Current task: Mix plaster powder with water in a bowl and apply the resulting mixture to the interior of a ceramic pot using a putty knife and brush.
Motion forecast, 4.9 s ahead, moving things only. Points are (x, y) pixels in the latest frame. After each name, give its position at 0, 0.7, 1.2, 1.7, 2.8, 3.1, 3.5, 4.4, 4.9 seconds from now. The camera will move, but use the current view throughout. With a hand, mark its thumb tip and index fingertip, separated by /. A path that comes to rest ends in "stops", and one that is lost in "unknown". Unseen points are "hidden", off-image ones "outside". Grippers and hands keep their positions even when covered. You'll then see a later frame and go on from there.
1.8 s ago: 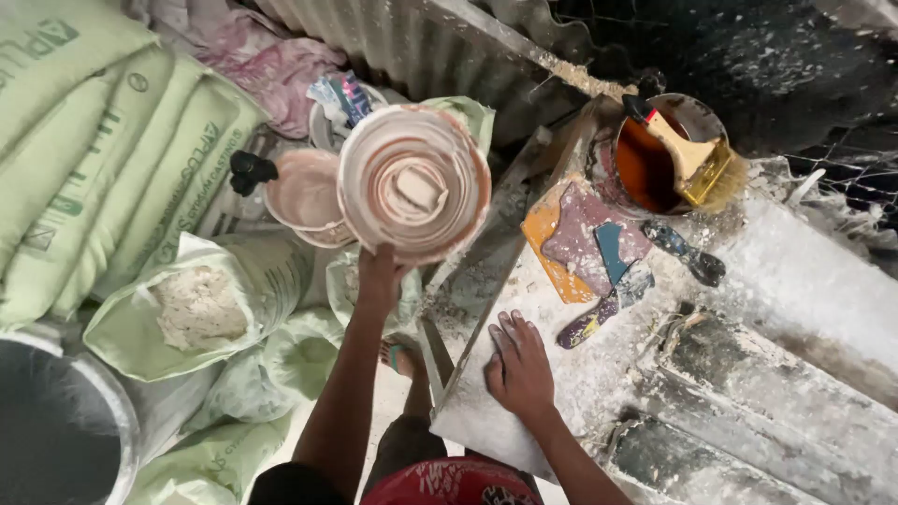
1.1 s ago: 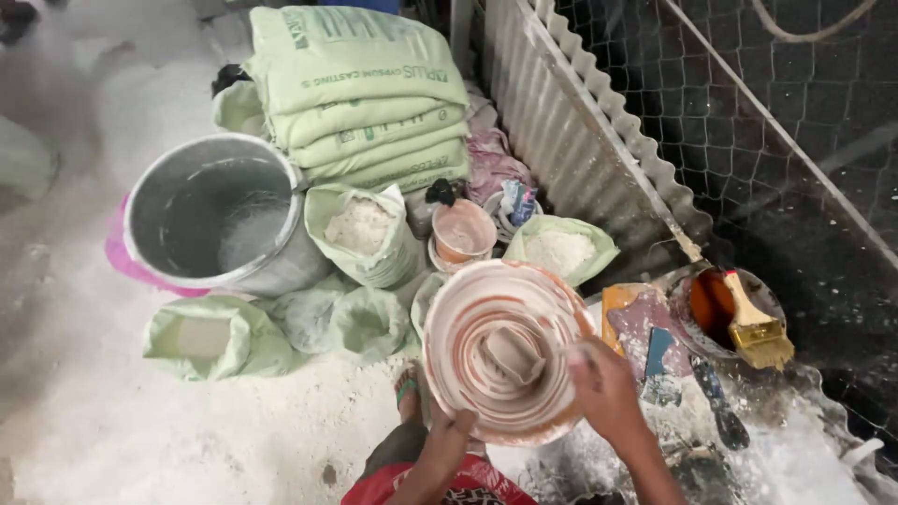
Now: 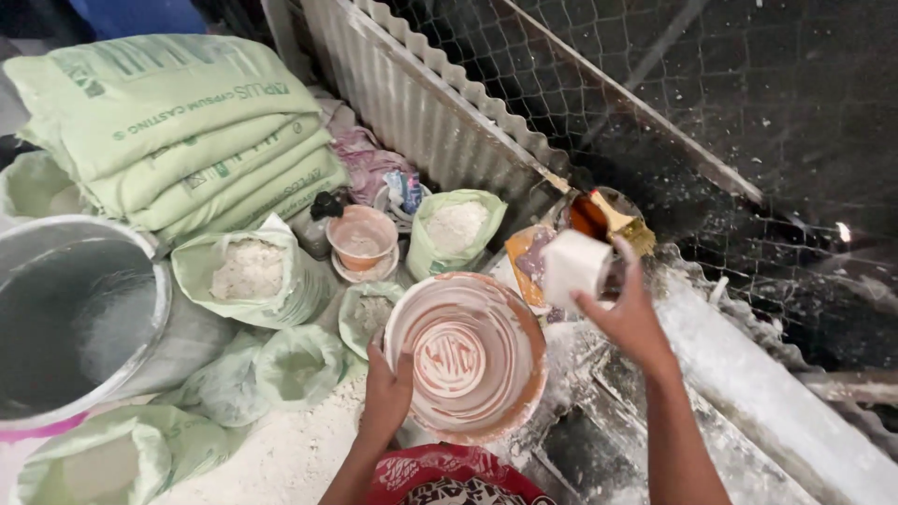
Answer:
large orange plaster-coated bowl: (464, 356) (463, 354) (464, 361) (470, 361) (457, 375) (436, 378) (432, 387) (429, 374) (417, 379)
small white plastic scoop: (578, 271) (537, 262) (541, 280) stops
putty knife with purple and yellow handle: (558, 315) (558, 315) (558, 315) (603, 359) (429, 319) (454, 324) (460, 330) (440, 319) (445, 323)
left hand: (405, 353)/(387, 329) (403, 345)/(376, 323) (396, 314)/(383, 306) (396, 329)/(371, 304) (446, 349)/(425, 325) (451, 349)/(443, 335) (460, 354)/(450, 348) (446, 348)/(437, 339) (447, 352)/(437, 348)
right hand: (573, 300)/(617, 230) (536, 279)/(563, 253) (537, 356)/(541, 327) (605, 358)/(608, 355) (495, 316)/(487, 308) (494, 327)/(482, 310) (494, 344)/(492, 327) (481, 344)/(466, 302) (465, 346)/(454, 302)

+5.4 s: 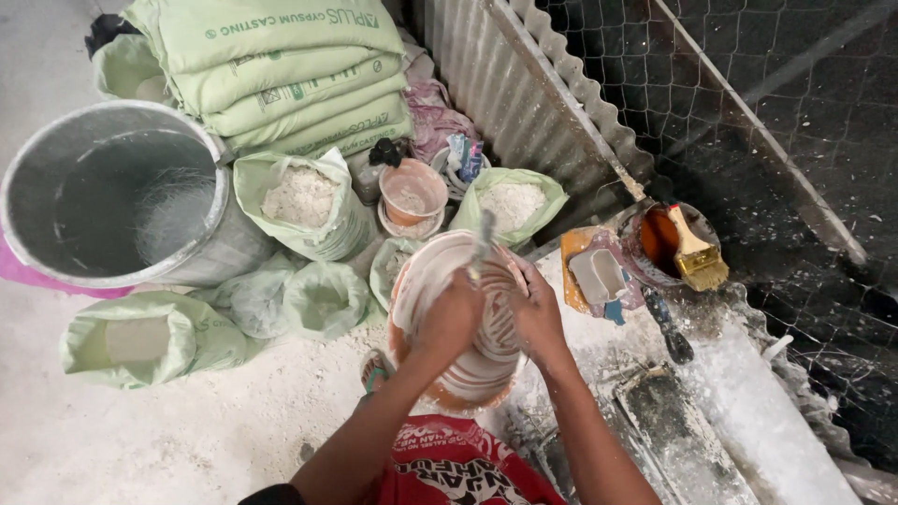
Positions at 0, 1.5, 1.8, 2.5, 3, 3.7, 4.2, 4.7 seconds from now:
large orange plaster-coated bowl: (460, 320) (473, 327) (462, 316) (488, 327) (497, 332) (505, 332) (491, 306) (496, 300)
putty knife with purple and yellow handle: (477, 261) (496, 297) (468, 258) (502, 277) (455, 299) (458, 302) (545, 304) (490, 267)
left hand: (483, 293)/(468, 282) (501, 319)/(487, 295) (484, 282)/(469, 269) (506, 294)/(498, 284) (458, 326)/(447, 318) (461, 316)/(452, 269) (538, 319)/(537, 312) (494, 281)/(496, 274)
right hand: (513, 305)/(500, 254) (542, 252)/(524, 273) (512, 259)/(512, 253) (550, 272)/(541, 238) (559, 269)/(553, 269) (548, 258)/(539, 242) (568, 253)/(562, 248) (581, 254)/(569, 253)

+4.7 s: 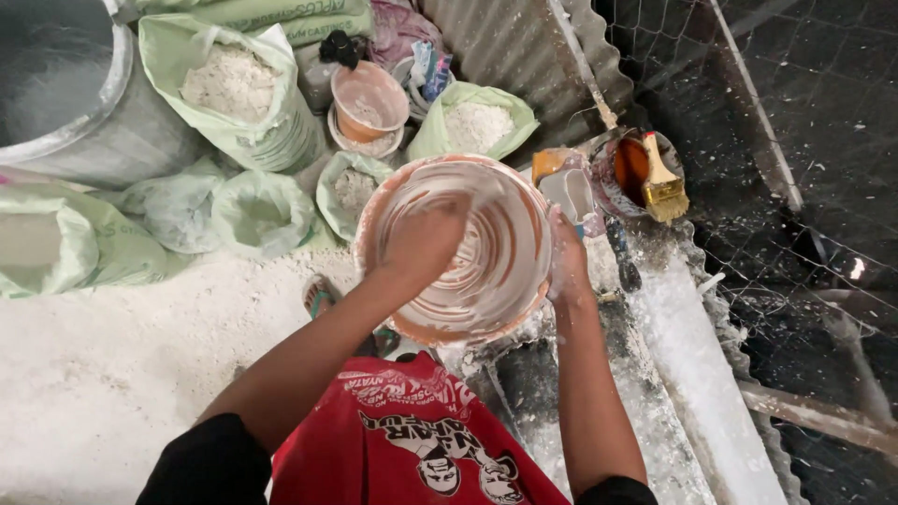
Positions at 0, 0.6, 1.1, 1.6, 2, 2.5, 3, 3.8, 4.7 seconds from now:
large orange plaster-coated bowl: (455, 248) (470, 239) (466, 237) (460, 247) (460, 249) (457, 243) (466, 257) (449, 252) (426, 245)
putty knife with purple and yellow handle: (452, 210) (503, 268) (487, 192) (491, 218) (487, 205) (504, 259) (496, 234) (439, 246) (454, 260)
left hand: (456, 227)/(458, 219) (485, 268)/(497, 267) (468, 234)/(475, 196) (476, 228)/(475, 222) (470, 226)/(473, 211) (494, 265)/(493, 268) (480, 244)/(491, 231) (456, 251)/(456, 256) (476, 256)/(473, 266)
right hand: (556, 203)/(540, 201) (567, 204)/(554, 199) (567, 218)/(548, 213) (555, 220)/(546, 218) (557, 223)/(542, 215) (551, 208)/(536, 202) (581, 248)/(555, 232) (541, 214)/(533, 203) (519, 196)/(511, 188)

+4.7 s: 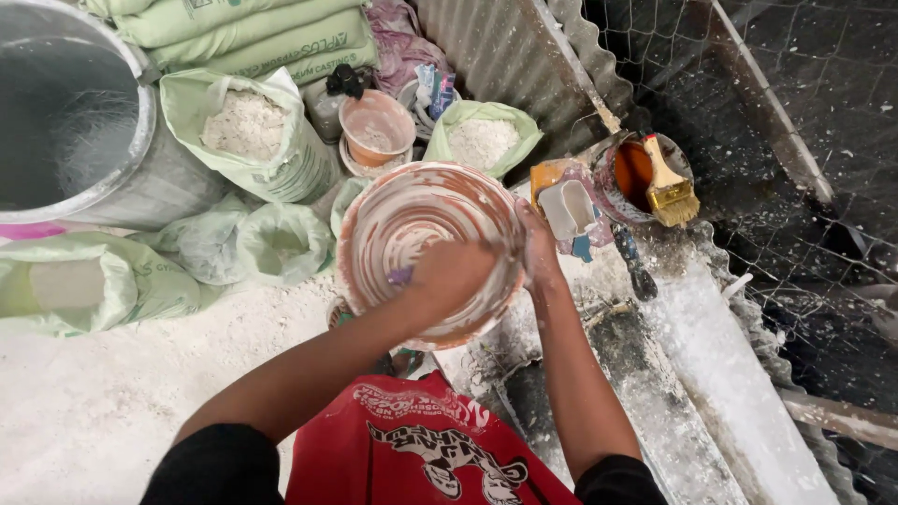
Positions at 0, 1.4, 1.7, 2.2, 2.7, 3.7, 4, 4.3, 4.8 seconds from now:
large orange plaster-coated bowl: (432, 254) (448, 238) (439, 232) (455, 255) (450, 268) (439, 271) (434, 270) (437, 272) (446, 264)
putty knife with purple and yellow handle: (456, 267) (443, 268) (452, 255) (454, 279) (449, 260) (441, 248) (458, 272) (452, 233) (459, 217)
left hand: (476, 261)/(475, 271) (474, 277)/(467, 280) (480, 258)/(475, 259) (489, 290)/(484, 284) (464, 269)/(461, 271) (454, 257)/(454, 263) (470, 270)/(473, 270) (452, 247)/(451, 232) (457, 223)/(450, 228)
right hand: (518, 200)/(512, 193) (533, 244)/(525, 233) (538, 228)/(524, 220) (540, 222)/(529, 211) (536, 215)/(518, 213) (522, 218)/(510, 218) (509, 224)/(503, 207) (510, 228)/(501, 207) (508, 206)/(497, 189)

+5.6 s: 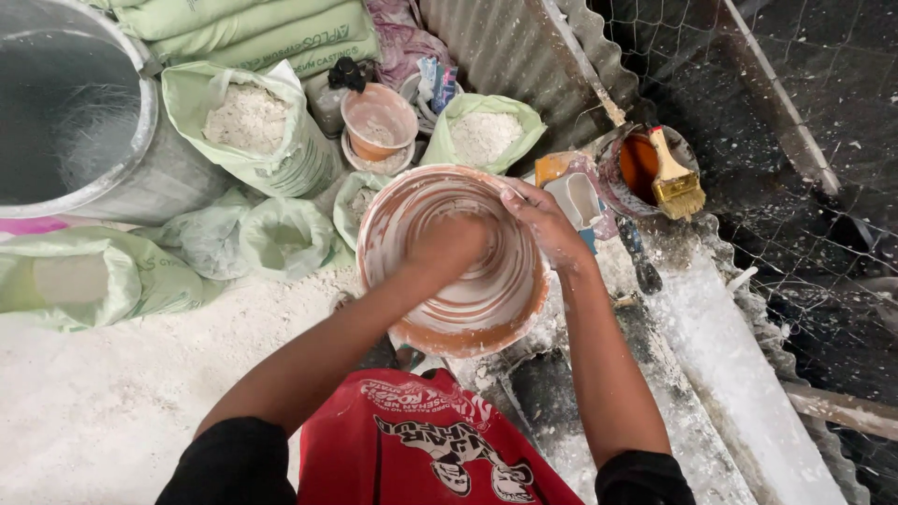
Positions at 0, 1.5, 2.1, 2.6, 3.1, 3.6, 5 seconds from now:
large orange plaster-coated bowl: (453, 260) (465, 221) (462, 222) (455, 216) (491, 248) (487, 230) (507, 243)
putty knife with purple and yellow handle: (470, 238) (519, 307) (427, 261) (434, 290) (441, 272) (440, 238) (471, 279)
left hand: (475, 242)/(474, 248) (537, 264)/(525, 282) (430, 264)/(426, 270) (437, 289)/(438, 294) (443, 275)/(444, 284) (434, 248)/(434, 257) (482, 287)/(479, 293)
right hand: (505, 194)/(493, 182) (527, 179)/(517, 165) (519, 173)/(511, 159) (504, 162)/(491, 151) (466, 190)/(464, 187) (449, 163)/(454, 170) (455, 169)/(456, 162)

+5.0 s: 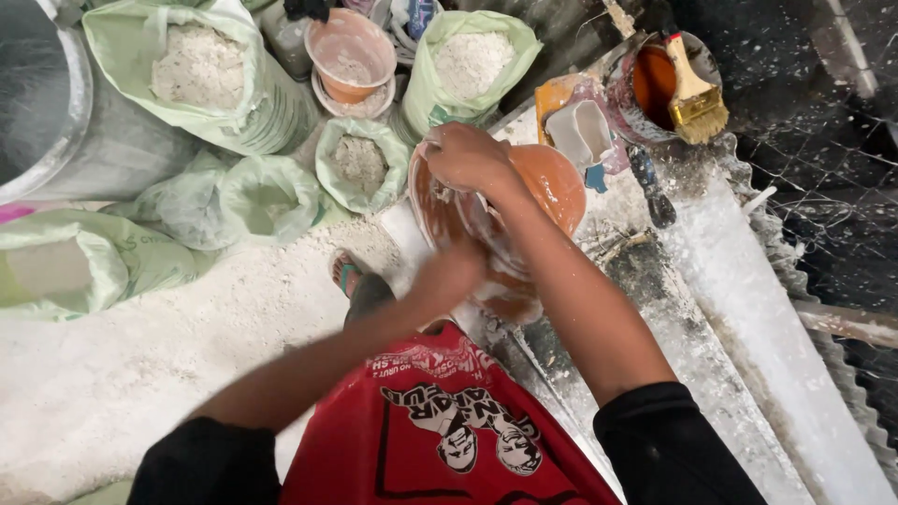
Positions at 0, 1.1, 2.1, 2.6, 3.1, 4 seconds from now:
large orange plaster-coated bowl: (497, 224) (506, 247) (550, 257) (498, 207) (488, 211) (477, 210)
putty knife with purple and yellow handle: (463, 260) (457, 245) (494, 283) (507, 276) (490, 299) (469, 263)
left hand: (475, 268)/(473, 273) (459, 255)/(453, 260) (501, 296)/(506, 289) (532, 259)/(532, 267) (528, 284)/(504, 302) (489, 260)/(478, 265)
right hand: (429, 149)/(430, 135) (469, 166)/(481, 168) (616, 232)/(613, 183) (556, 190)/(559, 169) (548, 187)/(551, 170) (529, 182)/(537, 160)

